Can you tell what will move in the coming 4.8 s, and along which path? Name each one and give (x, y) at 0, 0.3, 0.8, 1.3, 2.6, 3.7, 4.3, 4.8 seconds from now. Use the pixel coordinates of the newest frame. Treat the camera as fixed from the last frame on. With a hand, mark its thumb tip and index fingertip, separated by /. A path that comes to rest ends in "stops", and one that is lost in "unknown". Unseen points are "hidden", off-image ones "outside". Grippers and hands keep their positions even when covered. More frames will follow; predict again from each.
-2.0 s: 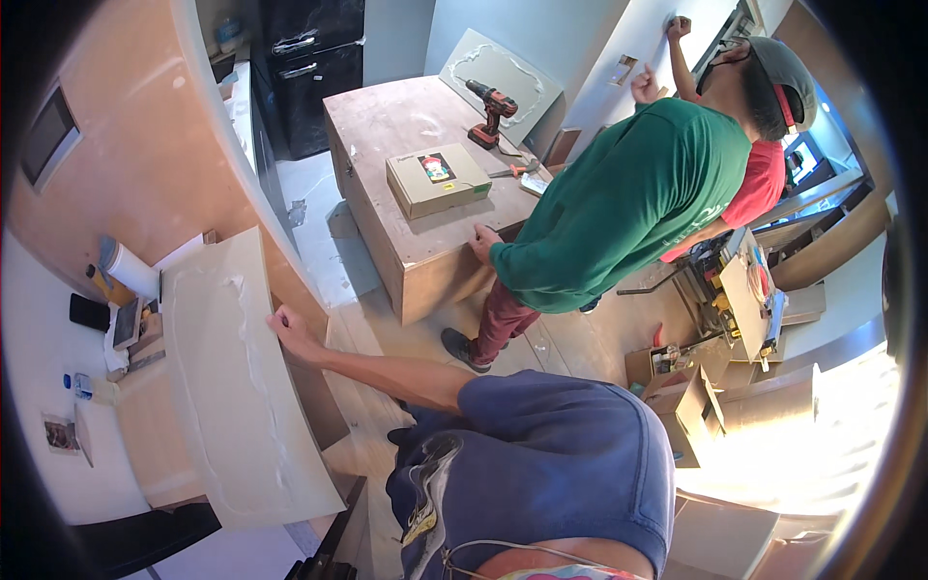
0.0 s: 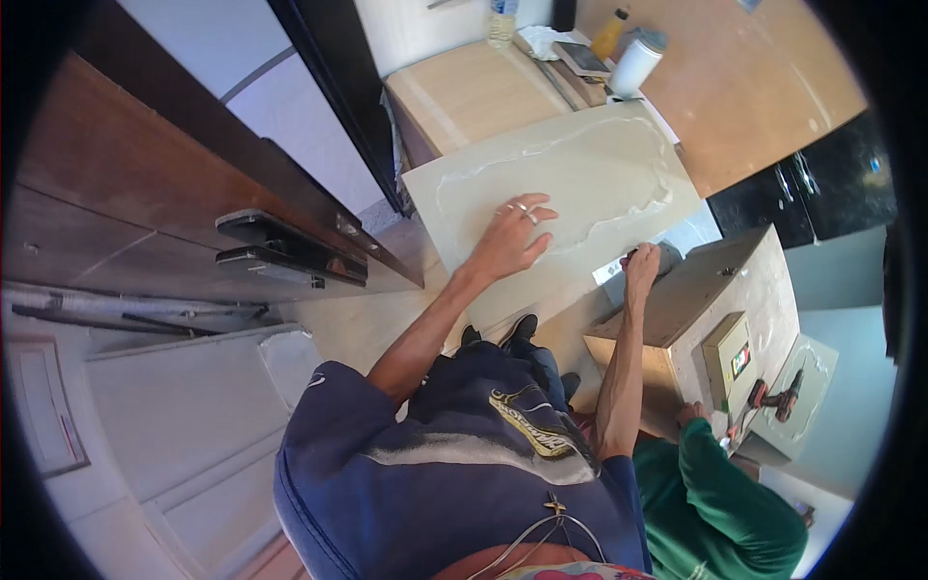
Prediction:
large beige laminated panel: (548, 203) (567, 228) (593, 214) (584, 202) (600, 200) (622, 183) (617, 197) (617, 197)
flat metal file with pale handle: (560, 86) (560, 86) (560, 86) (560, 86) (560, 86) (560, 86) (526, 75) (567, 119)
left hand: (536, 229)/(540, 209) (373, 198)/(370, 181) (532, 207)/(541, 188) (445, 173)/(427, 165) (451, 171)/(437, 172) (568, 126)/(565, 111) (538, 65)/(528, 65) (584, 115)/(586, 103)
right hand: (643, 239)/(636, 242) (663, 255)/(655, 259) (667, 245)/(653, 254) (665, 243)/(662, 242) (713, 211)/(703, 206) (719, 215)/(711, 210) (695, 266)/(693, 260) (706, 244)/(714, 240)

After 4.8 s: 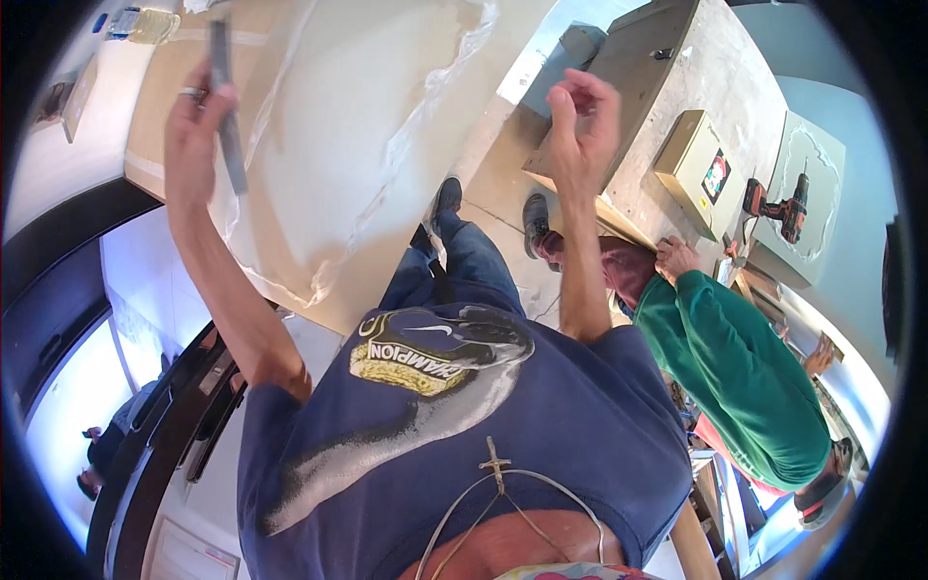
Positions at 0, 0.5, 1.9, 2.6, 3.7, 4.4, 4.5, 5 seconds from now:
flat metal file with pale handle: (226, 104) (491, 208) (509, 95) (517, 119) (556, 87) (549, 80) (542, 76) (545, 31)
left hand: (225, 92)/(225, 66) (462, 200)/(490, 185) (403, 7)/outside (398, 6)/outside (403, 0)/outside (460, 7)/(446, 3) stops
right hand: (538, 95)/(550, 80) (508, 241)/(508, 197) (514, 114)/(506, 83) (521, 111)/(514, 82) (552, 99)/(557, 71) (547, 93)/(549, 63) (540, 87)/(543, 57) (543, 52)/(544, 23)

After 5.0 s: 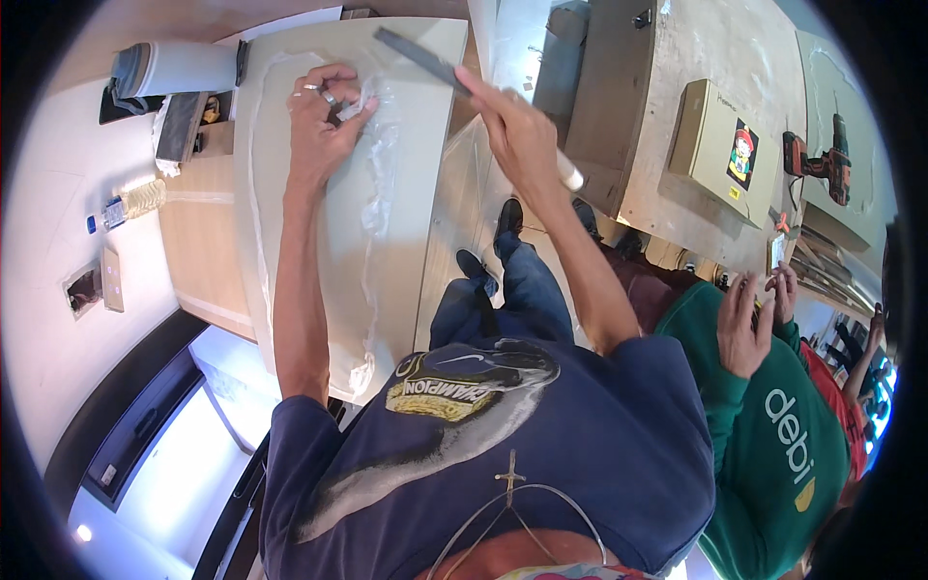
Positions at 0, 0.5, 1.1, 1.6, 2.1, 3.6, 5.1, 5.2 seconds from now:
flat metal file with pale handle: (471, 90) (484, 89) (498, 77) (508, 68) (517, 58) (478, 247) (515, 190) (513, 189)
left hand: (375, 107)/(356, 107) (373, 108)/(354, 109) (370, 107)/(354, 109) (370, 106)/(353, 108) (373, 107)/(356, 106) (359, 93)/(344, 90) (373, 85)/(360, 49) (381, 84)/(371, 41)
right hand: (482, 112)/(467, 80) (493, 107)/(472, 79) (505, 91)/(488, 60) (505, 68)/(486, 42) (515, 62)/(494, 38) (468, 249)/(451, 217) (497, 209)/(501, 171) (506, 199)/(511, 163)

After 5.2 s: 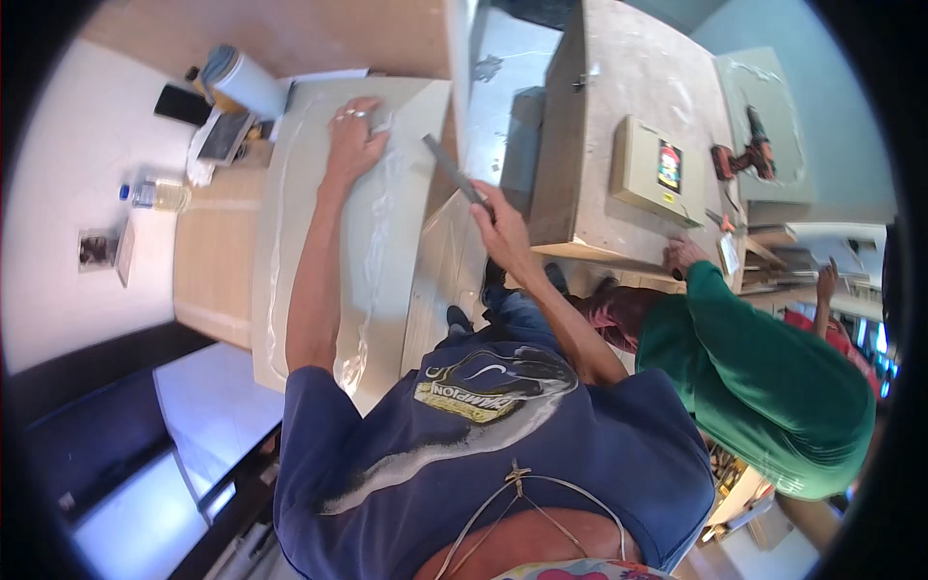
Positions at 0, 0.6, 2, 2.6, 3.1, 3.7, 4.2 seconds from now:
flat metal file with pale handle: (478, 200) (473, 142) (476, 112) (477, 114) (467, 113) (471, 140) (472, 149)
left hand: (382, 134)/(377, 101) (376, 134)/(376, 97) (367, 133)/(362, 89) unknown
right hand: (474, 208)/(475, 181) (469, 147)/(455, 124) (472, 118)/(448, 94) (474, 122)/(450, 101) (466, 121)/(455, 87) (468, 138)/(458, 125) (467, 137)/(456, 129)

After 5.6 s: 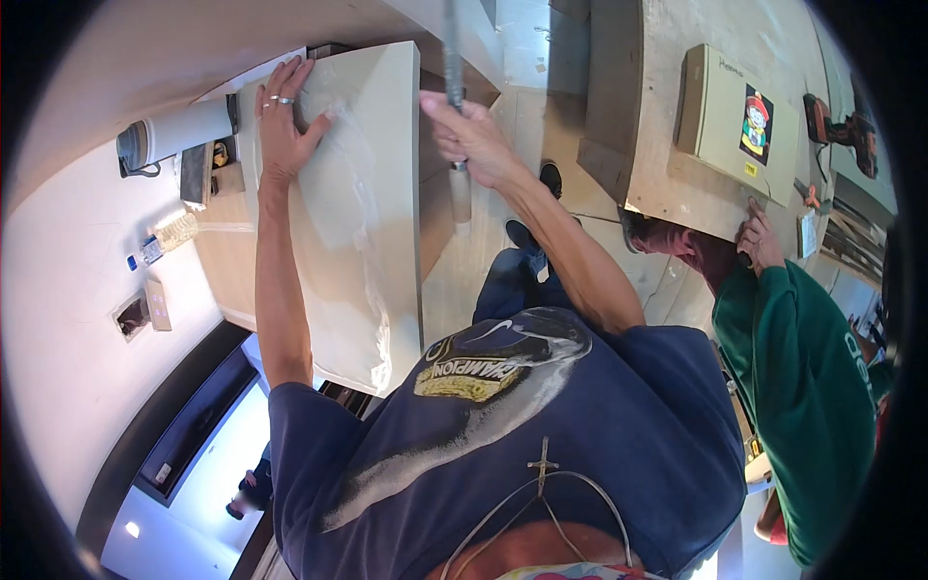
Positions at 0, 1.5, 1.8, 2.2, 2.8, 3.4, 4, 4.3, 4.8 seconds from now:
large beige laminated panel: (336, 217) (358, 238) (341, 253) (366, 240) (363, 223) (358, 235) (359, 213) (353, 228) (341, 226)
flat metal file with pale handle: (455, 104) (435, 78) (465, 105) (455, 102) (452, 90) (456, 77) (477, 130) (478, 116) (539, 78)
left hand: (333, 113)/(313, 64) (334, 101)/(307, 56) (316, 155)/(298, 124) (352, 387)/(361, 372) (363, 382)/(371, 365) (351, 359)/(350, 354) (325, 234)/(301, 239) (346, 191)/(319, 190) (427, 74)/(386, 54)
right hand: (429, 104)/(417, 103) (431, 94)/(440, 90) (435, 79)/(436, 85) (425, 81)/(454, 97) (426, 88)/(443, 99) (433, 71)/(454, 85) (474, 132)/(474, 123) (471, 117)/(474, 109) (542, 80)/(541, 77)

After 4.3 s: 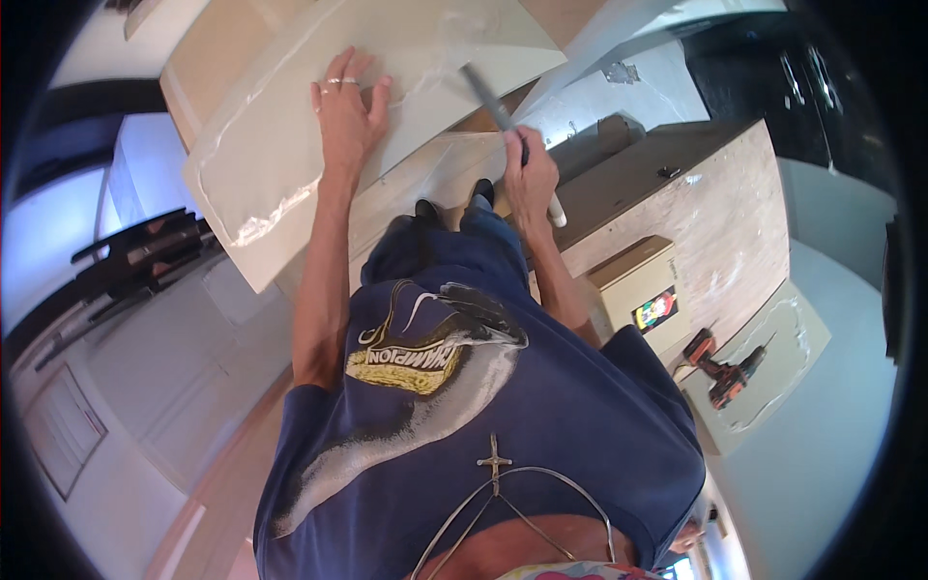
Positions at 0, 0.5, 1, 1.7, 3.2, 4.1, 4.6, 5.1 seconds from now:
large beige laminated panel: (355, 109) (363, 99) (375, 89) (379, 85) (372, 85) (365, 104) (357, 111) (360, 99)
flat metal file with pale handle: (515, 138) (570, 159) (517, 163) (546, 100) (554, 91) (537, 106) (527, 102) (495, 130)
left hand: (387, 82)/(370, 59) (524, 84)/(524, 48) (474, 64)/(482, 46) (427, 40)/(437, 24) (372, 5)/outside (353, 32)/(351, 17) (441, 79)/(432, 52) (386, 104)/(371, 77)
right hand: (513, 134)/(516, 131) (572, 162)/(571, 159) (516, 155)/(520, 153) (543, 93)/(548, 92) (554, 88)/(559, 82) (538, 108)/(539, 107) (523, 102)/(525, 100) (492, 126)/(496, 121)

